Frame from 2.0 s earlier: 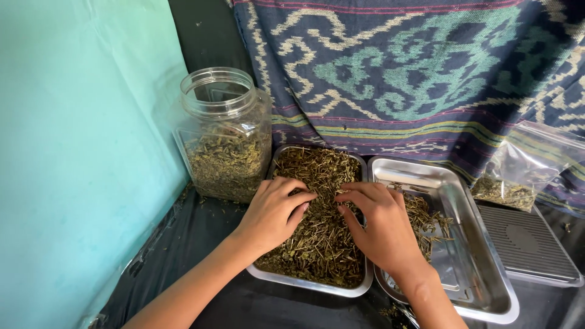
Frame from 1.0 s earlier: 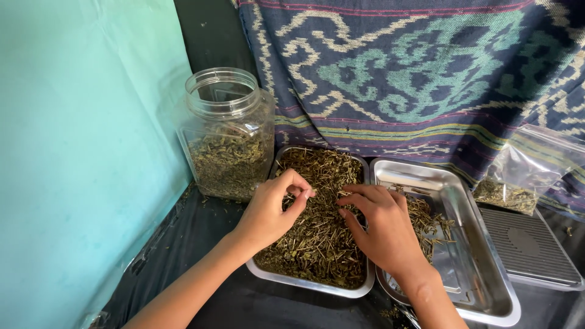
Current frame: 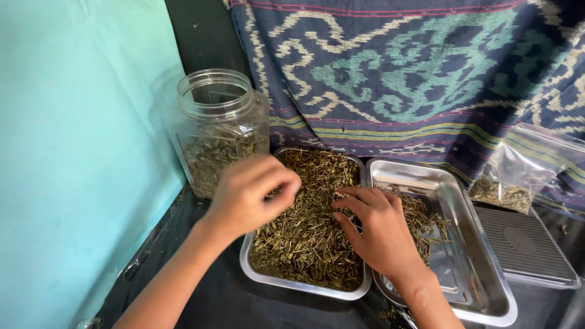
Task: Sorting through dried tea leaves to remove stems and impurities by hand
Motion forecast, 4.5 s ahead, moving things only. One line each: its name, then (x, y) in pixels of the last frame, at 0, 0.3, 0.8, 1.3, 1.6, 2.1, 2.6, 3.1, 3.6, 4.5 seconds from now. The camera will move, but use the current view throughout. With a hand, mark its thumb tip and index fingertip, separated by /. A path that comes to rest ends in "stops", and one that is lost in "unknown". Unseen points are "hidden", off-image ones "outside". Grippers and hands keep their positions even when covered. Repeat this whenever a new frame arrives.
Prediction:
small dried tea leaf: hidden hidden hidden (320, 206) (318, 206) (314, 206) (310, 206) (307, 175) hidden hidden
left hand: (296, 178)/(295, 188) (288, 202)/(284, 208) (275, 200)/(278, 212) (308, 198)/(318, 201) (298, 199)/(302, 200) (303, 221)/(304, 218) (309, 207)/(312, 209) (300, 177)/(306, 171) (220, 88)/(225, 94) (313, 202)/(310, 205)
right hand: (337, 216)/(333, 207) (339, 217)/(334, 208) (338, 217)/(333, 208) (335, 219)/(332, 210) (338, 216)/(333, 207) (337, 217)/(332, 207) (336, 218)/(333, 207) (336, 218)/(333, 208) (335, 220)/(332, 210) (336, 224)/(335, 223)

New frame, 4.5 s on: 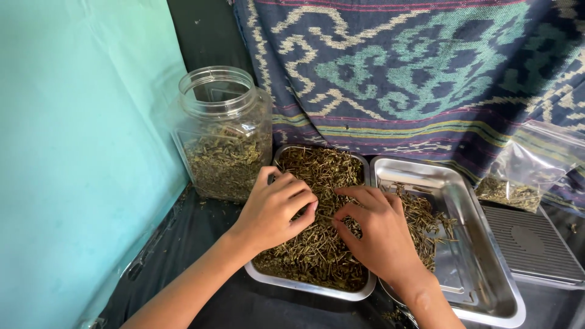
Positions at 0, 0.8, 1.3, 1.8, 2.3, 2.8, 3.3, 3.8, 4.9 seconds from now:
left hand: (316, 201)/(312, 205) (318, 217)/(324, 203) (315, 205)/(316, 199) (314, 204)/(315, 197) (330, 224)/(332, 213) (326, 215)/(324, 208) (318, 205)/(312, 202) (318, 207)/(313, 203) (320, 212)/(326, 206)
right hand: (339, 224)/(338, 223) (386, 189)/(394, 193) (341, 222)/(337, 216) (345, 213)/(346, 207) (334, 218)/(331, 218) (337, 218)/(338, 210) (337, 235)/(341, 232) (339, 225)/(341, 224) (336, 210)/(343, 213)

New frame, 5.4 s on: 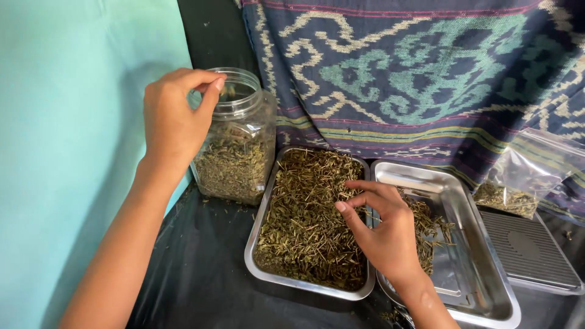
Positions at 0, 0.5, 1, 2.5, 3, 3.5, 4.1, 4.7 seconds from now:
slender dried tea leaf: hidden hidden hidden (324, 215) (325, 214) (223, 65) hidden hidden
left hand: (217, 81)/(224, 82) (299, 151)/(289, 158) (304, 222)/(298, 206) (324, 226)/(331, 208) (322, 220)/(328, 209) (222, 68)/(220, 57) (241, 97)/(244, 99) (292, 221)/(296, 212)
right hand: (340, 204)/(343, 208) (343, 202)/(347, 204) (345, 201)/(348, 204) (326, 220)/(329, 214) (331, 214)/(331, 213) (335, 209)/(338, 207) stops

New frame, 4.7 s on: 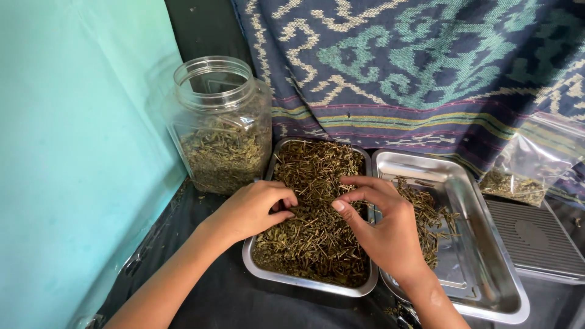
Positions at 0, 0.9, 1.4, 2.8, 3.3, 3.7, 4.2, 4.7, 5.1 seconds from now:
thin tea stem: hidden hidden hidden hidden hidden (322, 213) (397, 174) hidden hidden
left hand: (291, 217)/(295, 207) (211, 69)/(211, 61) (325, 180)/(334, 177) (309, 201)/(307, 199) (306, 216)/(299, 211) (317, 214)/(312, 207) (314, 218)/(307, 212) (305, 220)/(299, 220) (308, 212)/(302, 213)
right hand: (336, 205)/(338, 203) (336, 206)/(337, 204) (357, 195)/(355, 192) (337, 216)/(334, 207) (337, 211)/(336, 203) (329, 215)/(329, 207) (406, 181)/(407, 185) (345, 204)/(346, 198) (347, 196)/(343, 197)

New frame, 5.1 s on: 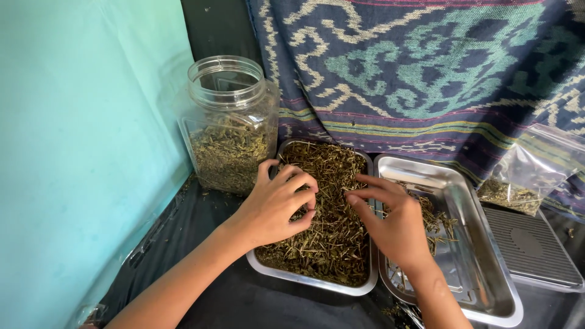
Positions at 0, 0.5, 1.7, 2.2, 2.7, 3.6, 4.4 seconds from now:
left hand: (312, 210)/(306, 211) (318, 203)/(319, 198) (318, 198)/(319, 195) (322, 201)/(322, 198) (315, 206)/(314, 203) (273, 205)/(294, 205) (283, 195)/(284, 202)
right hand: (351, 196)/(347, 197) (386, 179)/(393, 182) (362, 208)/(359, 202) (352, 211)/(347, 207) (411, 185)/(423, 176) (346, 222)/(347, 218) (347, 220)/(347, 216)

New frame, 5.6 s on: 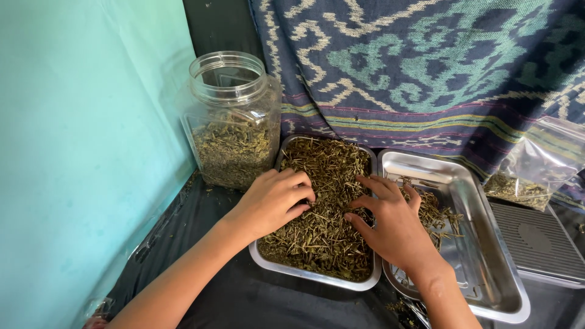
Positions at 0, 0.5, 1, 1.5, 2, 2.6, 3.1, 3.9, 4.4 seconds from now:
green dried tea leaf: hidden (326, 197) (326, 206) (331, 207) (324, 191) hidden hidden hidden hidden
left hand: (307, 208)/(310, 201) (318, 204)/(321, 200) (324, 212)/(324, 207) (329, 212)/(330, 201) (321, 195)/(319, 194) (234, 73)/(240, 78) (324, 233)/(324, 192) (327, 238)/(331, 194) (316, 229)/(328, 212)
right hand: (347, 217)/(349, 214) (342, 210)/(339, 194) (343, 206)/(341, 199) (337, 215)/(332, 209) (341, 210)/(336, 204) (339, 214)/(333, 209) (340, 214)/(337, 198) (343, 206)/(340, 189) (341, 208)/(339, 191)

